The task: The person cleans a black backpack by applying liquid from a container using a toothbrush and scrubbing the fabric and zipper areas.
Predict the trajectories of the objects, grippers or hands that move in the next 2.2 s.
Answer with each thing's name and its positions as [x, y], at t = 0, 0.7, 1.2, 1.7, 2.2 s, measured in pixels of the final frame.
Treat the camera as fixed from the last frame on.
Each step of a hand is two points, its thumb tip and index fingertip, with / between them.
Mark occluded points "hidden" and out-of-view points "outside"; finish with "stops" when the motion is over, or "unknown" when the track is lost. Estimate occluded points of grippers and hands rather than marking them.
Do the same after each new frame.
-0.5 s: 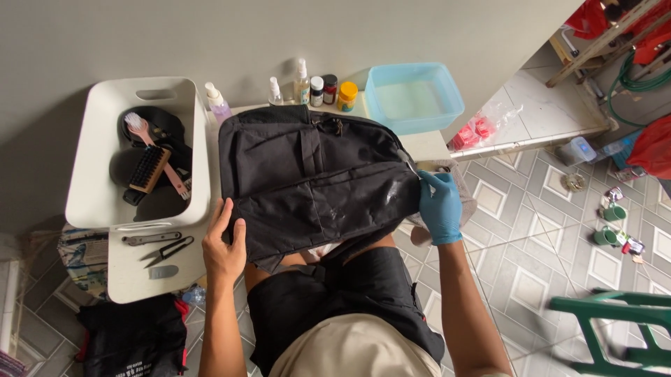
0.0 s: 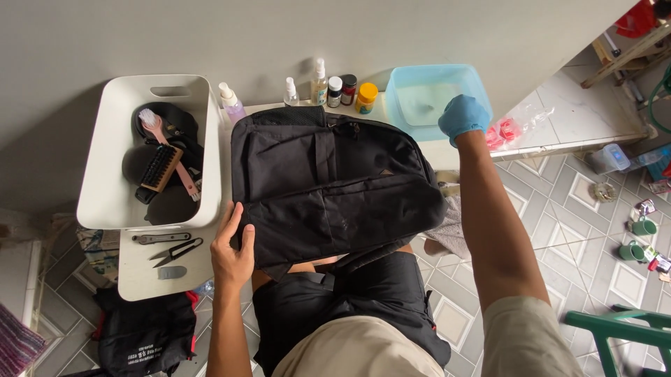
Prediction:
white toothbrush: [420, 184] [401, 191] [339, 220] [402, 207] [434, 223]
right hand: [449, 117]/[447, 115] [413, 213]/[413, 202] [357, 237]/[352, 227] [417, 227]/[409, 214] [446, 239]/[441, 227]

